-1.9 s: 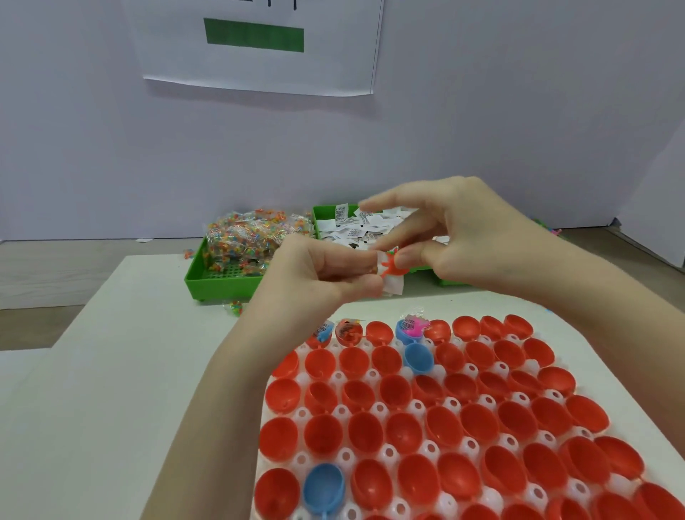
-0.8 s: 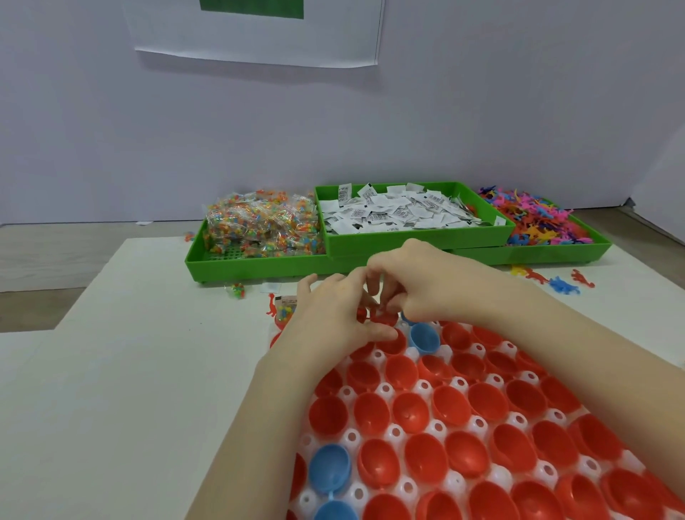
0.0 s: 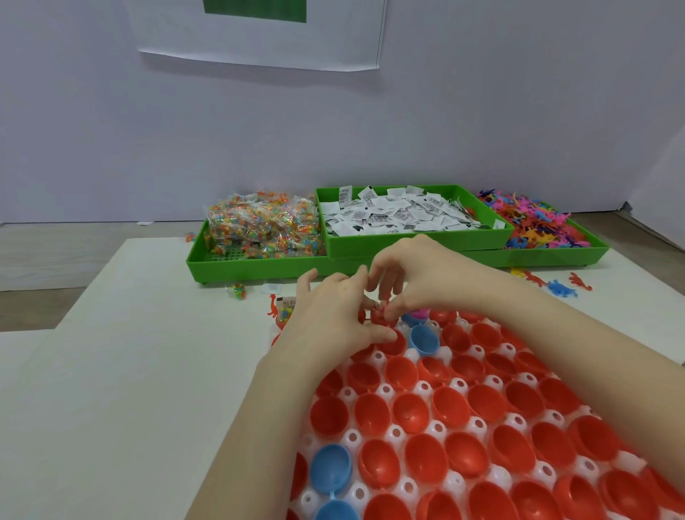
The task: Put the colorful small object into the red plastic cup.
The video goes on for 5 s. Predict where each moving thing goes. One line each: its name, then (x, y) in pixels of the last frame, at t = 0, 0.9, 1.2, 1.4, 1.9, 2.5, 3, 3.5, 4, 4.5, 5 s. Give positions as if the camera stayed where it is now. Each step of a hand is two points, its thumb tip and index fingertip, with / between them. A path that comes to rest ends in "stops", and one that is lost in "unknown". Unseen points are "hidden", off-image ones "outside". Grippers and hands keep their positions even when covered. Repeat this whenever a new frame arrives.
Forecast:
yellow toy dinosaur: hidden hidden hidden hidden hidden hidden (448, 209) (444, 211) (451, 210) (463, 208) (487, 205)
clear candy packet: hidden hidden hidden hidden hidden hidden (301, 229) (333, 227) (343, 231) (394, 236) hidden
white paper slip: hidden hidden hidden hidden hidden hidden hidden hidden hidden (416, 198) (421, 223)
left hand: (402, 322)/(379, 267) (334, 228)/(295, 205) (252, 213)/(228, 243) (252, 238)/(224, 247) (264, 247)/(240, 245) (223, 206)/(238, 204) (296, 212)/(303, 213) (334, 224)/(335, 215) (347, 227)/(347, 219) (388, 219)/(403, 219) (428, 224)/(449, 208)
right hand: (380, 321)/(365, 293) (563, 166)/(560, 165) (523, 223)/(525, 234) (510, 237)/(518, 237) (547, 202)/(549, 196) (509, 195)/(508, 184) (420, 222)/(434, 218) (423, 225)/(442, 225) (430, 195)/(443, 199) (411, 174)/(400, 191) (410, 192)/(409, 188)

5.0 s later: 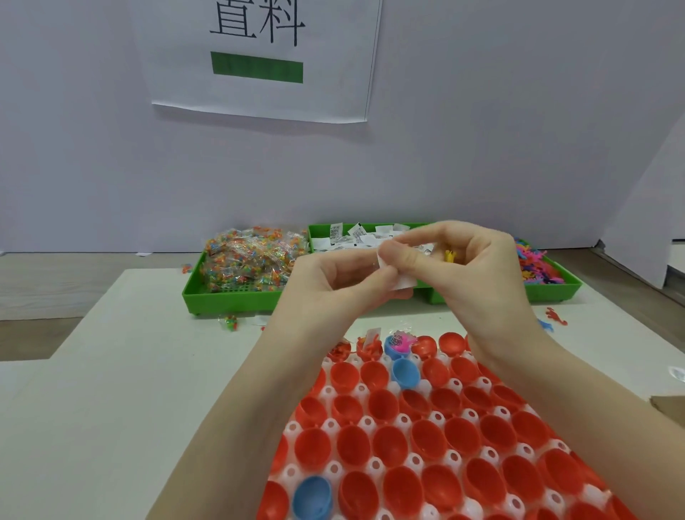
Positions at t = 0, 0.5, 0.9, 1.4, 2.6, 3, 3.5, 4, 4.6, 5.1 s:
yellow toy dinosaur: (451, 256) (478, 265) (460, 276) (443, 307) (432, 316) (423, 324) (413, 315) (428, 328) hidden hidden
white paper slip: (396, 269) (408, 284) (429, 306) hidden (421, 298) (416, 303) (409, 298) (427, 317) hidden hidden
left hand: (402, 270)/(420, 256) (406, 289)/(426, 294) (435, 311)/(452, 316) (436, 290)/(463, 312) (432, 326)/(450, 309) (418, 330)/(449, 318) (413, 309)/(388, 264) (445, 350)/(412, 321) (438, 352)/(406, 349) (450, 350)/(412, 342)
right hand: (384, 245)/(385, 239) (461, 225)/(402, 228) (415, 266)/(407, 200) (373, 246)/(401, 178) (430, 312)/(429, 320) (420, 300)/(399, 294) (407, 301)/(400, 303) (425, 319)/(422, 321) (420, 337)/(426, 338) (417, 340)/(420, 322)

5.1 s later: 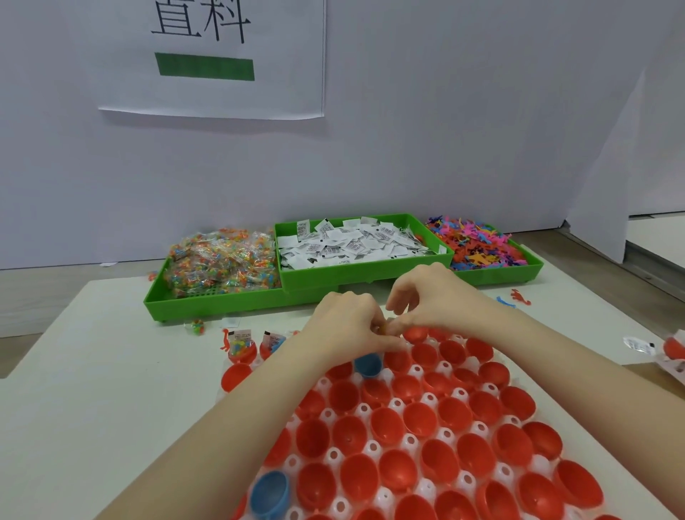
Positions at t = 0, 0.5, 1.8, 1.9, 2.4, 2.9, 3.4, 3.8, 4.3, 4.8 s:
clear candy packet: hidden hidden hidden (212, 254) (259, 272) (291, 280) (315, 289) (326, 295) (348, 307) (357, 300)
light blue toy dinosaur: hidden hidden hidden hidden hidden hidden hidden (416, 218) (407, 261) (408, 244)
left hand: (411, 337)/(378, 332) (286, 215)/(280, 239) (221, 248)/(207, 278) (205, 232)/(216, 258) (249, 251)/(270, 288) (303, 264)/(313, 305) (315, 284)/(328, 312) (328, 289)/(344, 307) (358, 290)/(387, 320) (364, 298)/(379, 334)
right hand: (379, 330)/(383, 312) (504, 210)/(499, 226) (498, 240)/(484, 235) (499, 234)/(480, 236) (373, 242)/(400, 249) (365, 256)/(409, 249) (382, 223)/(405, 239) (373, 225)/(391, 236) (336, 313)/(360, 299) (333, 319)/(351, 224)

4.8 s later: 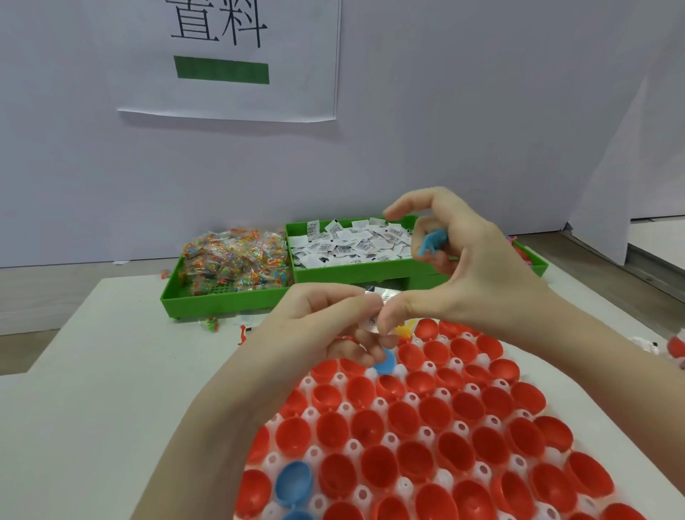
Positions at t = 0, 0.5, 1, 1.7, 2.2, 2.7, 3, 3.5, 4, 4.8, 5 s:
light blue toy dinosaur: (433, 242) (416, 248) (396, 290) (418, 292) (432, 310) (429, 316) (428, 320) (425, 326) stops
white paper slip: (383, 298) (371, 292) (391, 306) (416, 296) (430, 307) (429, 312) (428, 315) (426, 321) stops
left hand: (389, 293)/(405, 328) (372, 277)/(390, 305) (390, 280)/(412, 297) (409, 281)/(410, 265) (445, 330)/(418, 292) (444, 335)/(424, 303) (444, 337)/(413, 313) (451, 344)/(417, 290) (235, 273)/(218, 299) (223, 278)/(226, 275) (221, 244)/(223, 239)
right hand: (362, 312)/(377, 223) (436, 262)/(408, 248) (393, 285)/(383, 269) (409, 279)/(386, 266) (428, 301)/(419, 295) (423, 324)/(405, 322) (423, 307)/(409, 311) (420, 336)/(415, 306) (507, 300)/(502, 293) (430, 231)/(430, 233) (382, 247)/(416, 255)

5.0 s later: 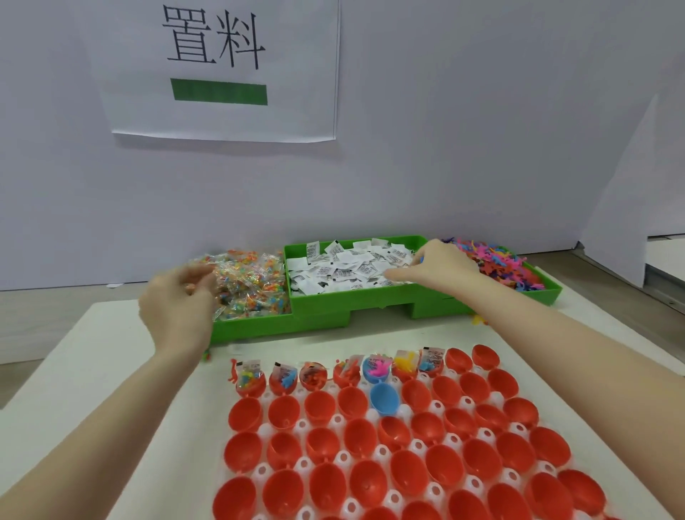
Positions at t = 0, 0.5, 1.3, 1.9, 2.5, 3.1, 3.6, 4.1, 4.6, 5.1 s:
clear candy packet: (203, 279) (291, 286) (335, 316) (357, 309) (385, 320) hidden hidden hidden hidden hidden
blue toy dinosaur: hidden (426, 258) (447, 244) (475, 294) (451, 291) (429, 295) (405, 316) (419, 306) (394, 315) (408, 335)
white paper slip: hidden hidden (415, 251) (402, 296) (365, 312) (391, 321) (403, 329) (395, 320) (394, 334) (438, 314)
left hand: (211, 269)/(214, 264) (286, 278)/(289, 258) (338, 301)/(331, 284) (361, 280)/(372, 277) (382, 307)/(392, 291) (404, 317)/(414, 299) (415, 342)/(441, 299) (411, 337)/(432, 294) (406, 312)/(429, 292) (407, 338)/(433, 299)
right hand: (382, 271)/(419, 279) (385, 277)/(417, 284) (397, 253)/(413, 255) (386, 319)/(410, 329) (397, 308)/(380, 255) (452, 299)/(415, 284) (440, 330)/(408, 314) (466, 332)/(409, 295) (424, 345)/(401, 339) (401, 331)/(379, 276)

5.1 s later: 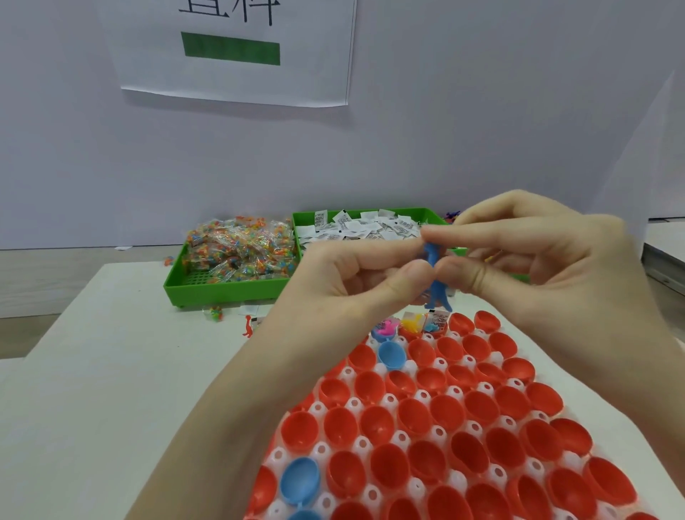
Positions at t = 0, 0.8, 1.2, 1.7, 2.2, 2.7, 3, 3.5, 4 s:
blue toy dinosaur: (435, 278) (484, 267) (471, 306) (465, 311) (459, 310) (462, 315) stops
white paper slip: (458, 268) (488, 261) hidden hidden hidden (469, 311) stops
left hand: (437, 276)/(458, 246) (485, 273)/(462, 203) (478, 322)/(441, 294) (457, 317)/(448, 299) (466, 321)/(448, 297) (484, 327)/(454, 291) (282, 196)/(279, 216) (220, 266)/(196, 264) (205, 263)/(195, 276)
right hand: (431, 270)/(411, 220) (474, 262)/(464, 257) (465, 301)/(457, 301) (460, 314)/(457, 317) (458, 310)/(449, 301) (469, 295)/(476, 279) (515, 245)/(516, 244) (466, 254)/(481, 257) (487, 232)/(499, 234)

